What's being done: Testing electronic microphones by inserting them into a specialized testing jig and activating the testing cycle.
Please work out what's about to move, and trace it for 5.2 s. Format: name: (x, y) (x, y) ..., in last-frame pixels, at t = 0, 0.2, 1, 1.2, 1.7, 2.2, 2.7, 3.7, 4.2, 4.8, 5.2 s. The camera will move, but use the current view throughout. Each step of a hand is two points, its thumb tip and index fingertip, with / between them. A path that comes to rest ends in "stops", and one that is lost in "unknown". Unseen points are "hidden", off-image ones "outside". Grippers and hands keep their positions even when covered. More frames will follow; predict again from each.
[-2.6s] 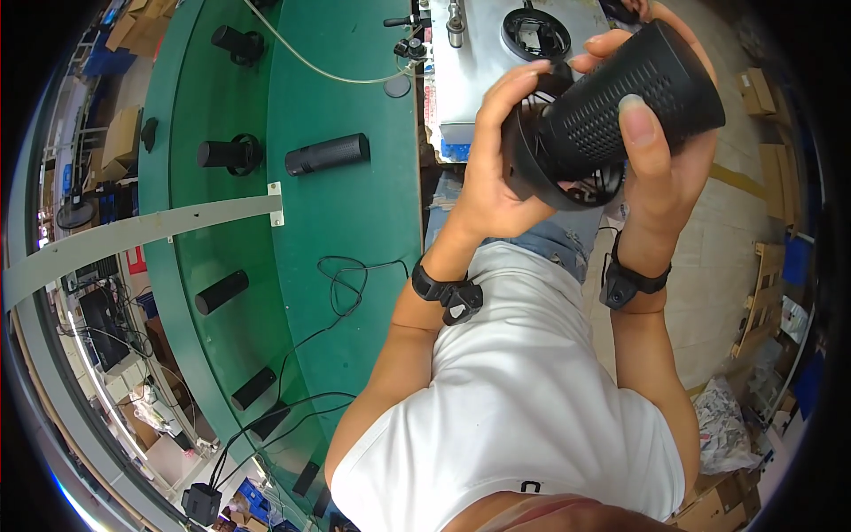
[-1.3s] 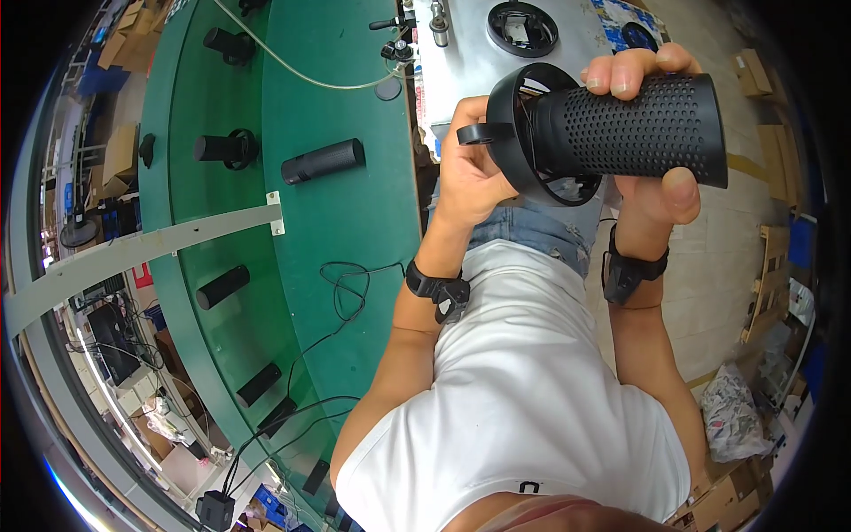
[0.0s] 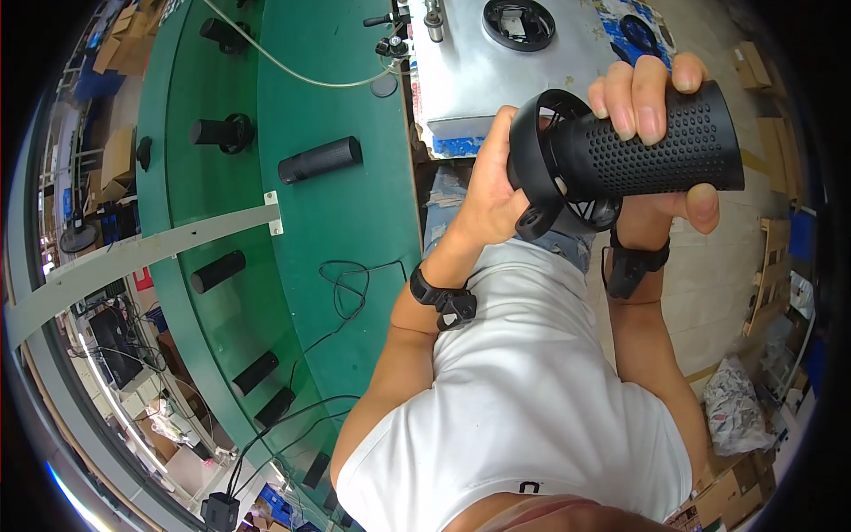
black perforated cylinder with ring base: (628, 152) (621, 152) (462, 121) (430, 94) (480, 108) (509, 111) (501, 98) (215, 144) (225, 120) stops
black perforated cylinder: (218, 270) (218, 270) (218, 270) (218, 270) (218, 270) (218, 270) (218, 270) (218, 270) (276, 265) (406, 256) (562, 56)
left hand: (561, 187)/(542, 126) (552, 190)/(536, 120) (442, 171)/(399, 106) (318, 156)/(301, 119) (381, 142)/(406, 89) (404, 154)/(421, 79) (408, 168)/(408, 77) (220, 136)/(191, 167) (207, 209)/(185, 216) (386, 264)/(392, 233) (549, 145)/(507, 79)
right hand: (705, 240)/(691, 90) (697, 246)/(686, 97) (422, 168)/(402, 81) (392, 111)/(368, 28) (457, 159)/(387, 18) (593, 181)/(461, 13) (565, 104)/outside (528, 141)/(521, 98) (529, 144)/(522, 109) (452, 231)/(408, 198) (597, 40)/(547, 19)

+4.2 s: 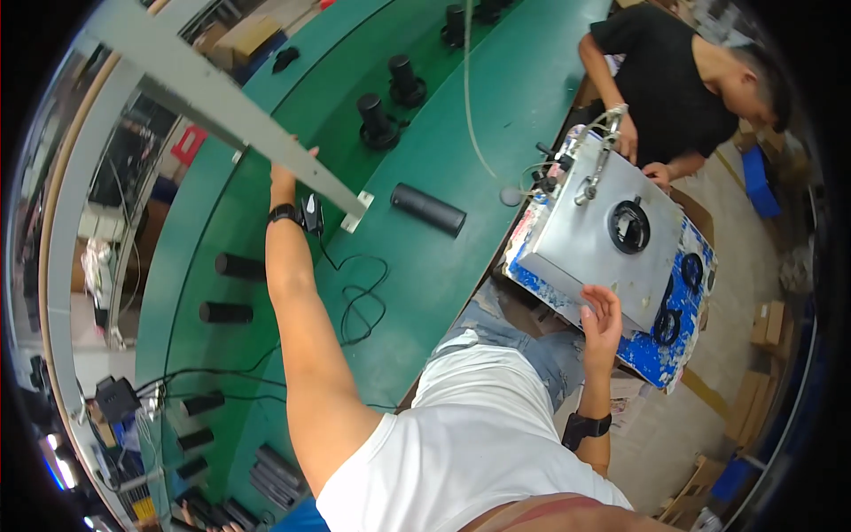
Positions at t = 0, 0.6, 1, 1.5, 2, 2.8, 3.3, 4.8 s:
black perforated cylinder: (373, 241) (489, 328) (646, 273) (657, 304) (662, 223) (649, 222) (652, 226) (510, 229)
black valve lever: (544, 149) (544, 149) (544, 149) (544, 149) (544, 149) (544, 149) (558, 136) (552, 152)
left hand: (314, 151)/(292, 136) (470, 323)/(487, 306) (601, 321)/(606, 265) (604, 263)/(610, 319) (580, 267)/(590, 294) (559, 191)/(569, 200) (564, 139)/(559, 134) (508, 267)/(495, 215)
right hand: (585, 311)/(597, 287) (513, 332)/(492, 289) (672, 278)/(655, 246) (689, 355)/(699, 281) (671, 212)/(682, 198) (640, 207)/(650, 203) (645, 204)/(657, 208) (521, 300)/(540, 230)

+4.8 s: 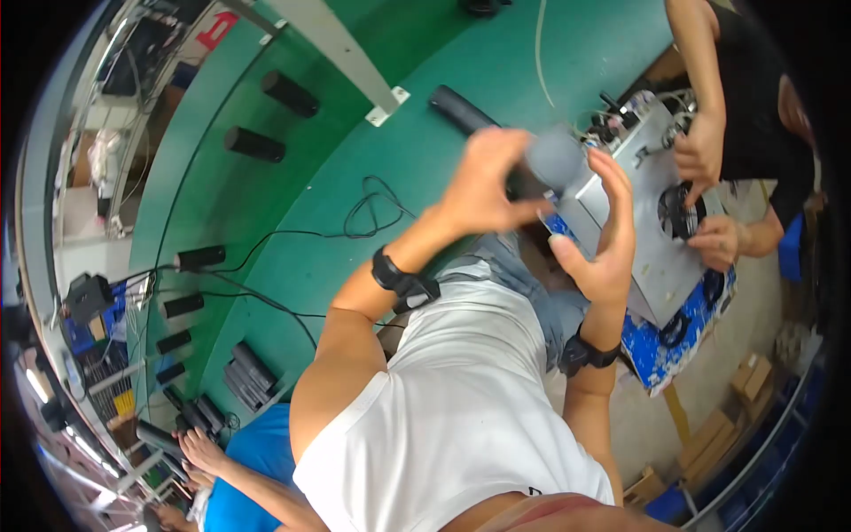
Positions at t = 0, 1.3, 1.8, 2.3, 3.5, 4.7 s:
black perforated cylinder: (548, 164) (417, 6) stops
black perforated cylinder: (290, 93) (308, 91) (550, 258) (658, 284) (698, 207) (694, 212)
left hand: (539, 205)/(537, 143) (313, 80)/(297, 64) (570, 209)/(593, 201) (616, 227)/(624, 274) (615, 207)/(618, 220) (600, 101)/(596, 88)
right hand: (552, 250)/(593, 174) (572, 275)/(578, 262) (585, 259)/(539, 209) (693, 329)/(696, 261) (692, 182)/(713, 191) (699, 198)/(711, 193)

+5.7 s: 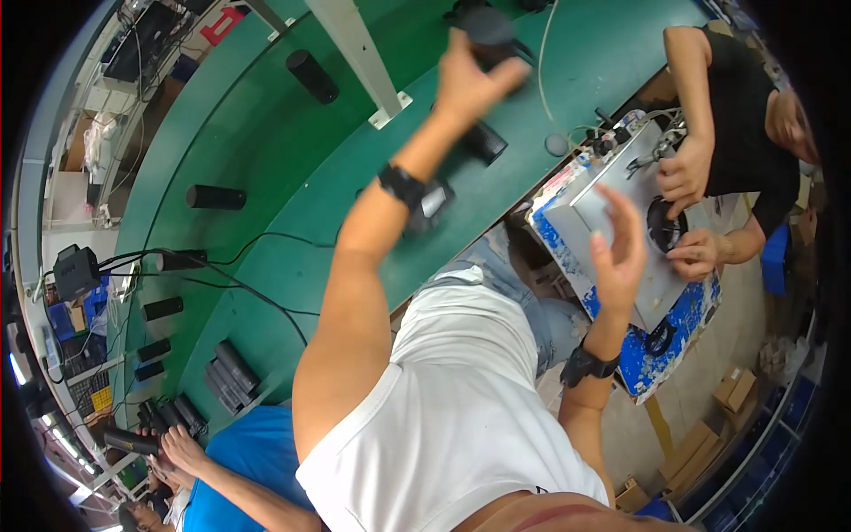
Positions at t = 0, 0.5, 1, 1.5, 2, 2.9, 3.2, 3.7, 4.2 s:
black perforated cylinder: (489, 37) (406, 22) (502, 25) stops
black perforated cylinder: (312, 76) (312, 76) (312, 76) (333, 83) (523, 289) (679, 304) (680, 216) stops
left hand: (523, 75)/(490, 45) (418, 4)/outside (273, 43)/(243, 40) (325, 59)/(315, 46) (518, 248)/(551, 228) (609, 298)/(625, 271) (579, 269)/(591, 258) (616, 149)/(619, 139) (597, 117)/(590, 114)
right hand: (591, 237)/(610, 191) (593, 314)/(601, 303) (590, 299)/(591, 295) (575, 310)/(578, 306) (529, 269)/(512, 240) (703, 333)/(721, 307) (678, 201)/(695, 201) (681, 200)/(691, 206) (678, 203)/(683, 207)

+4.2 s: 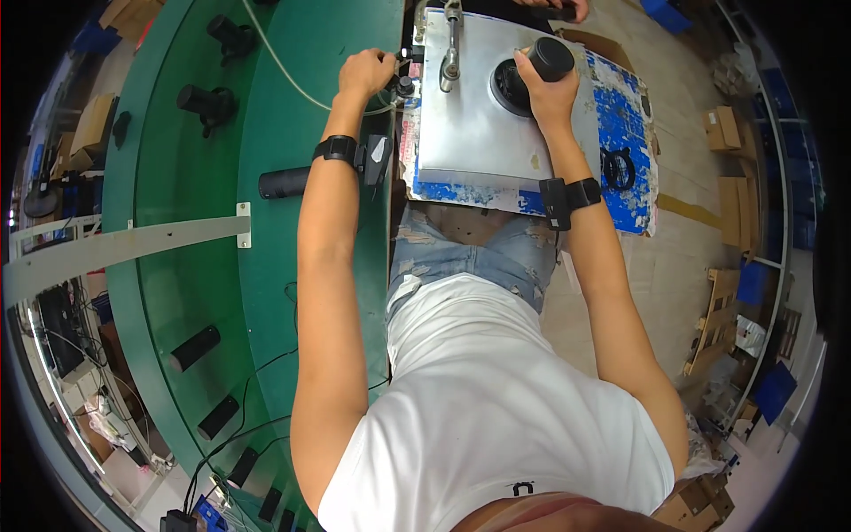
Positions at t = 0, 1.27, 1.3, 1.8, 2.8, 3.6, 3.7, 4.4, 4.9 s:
black perforated cylinder: (537, 69) (557, 142) (560, 143) (523, 139) (198, 164) (208, 135) stops
black perforated cylinder: (195, 347) (195, 347) (195, 347) (195, 347) (195, 347) (198, 306) (222, 302) (509, 167) (591, 201)
left hand: (388, 57)/(384, 58) (463, 181)/(497, 141) (474, 178)/(493, 136) (413, 187)/(422, 150) (202, 150)/(174, 174) (187, 300)/(176, 298) (211, 293)/(197, 285) (453, 248)/(455, 198) (527, 238)/(529, 185)
right hand: (519, 58)/(528, 56) (572, 213)/(586, 57) (567, 209)/(594, 57) (485, 160)/(547, 59) (488, 205)/(479, 179) (462, 237)/(449, 222) (454, 244)/(438, 226) (527, 172)/(502, 119) (665, 236)/(639, 156)

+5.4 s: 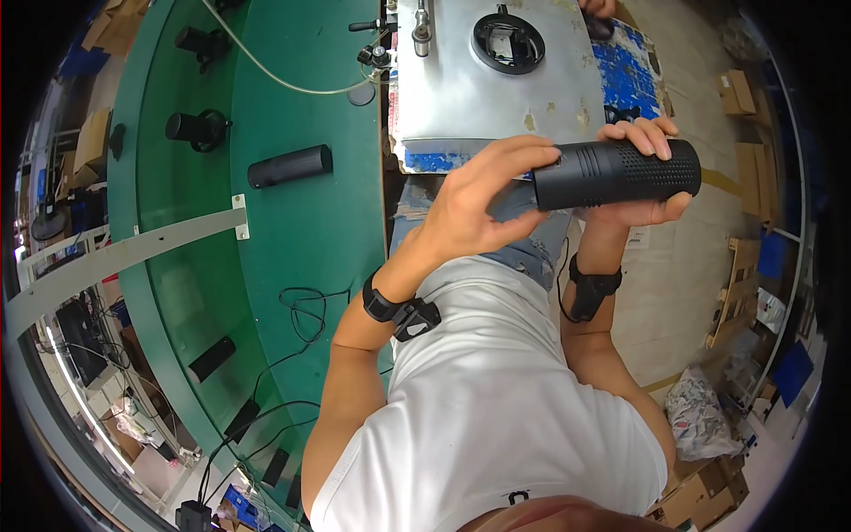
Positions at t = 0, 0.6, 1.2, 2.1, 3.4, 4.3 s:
black perforated cylinder: (616, 173) (537, 19) (528, 24) outside (198, 262) (198, 262)
black perforated cylinder: (211, 359) (211, 359) (211, 359) (211, 359) (204, 317) (511, 120)
left hand: (537, 207)/(552, 147) (487, 168)/(481, 136) (412, 83)/(405, 57) (375, 33)/outside (194, 314)/(177, 322) (487, 188)/(466, 148)
right hand: (685, 209)/(670, 135) outside (509, 9)/outside unknown

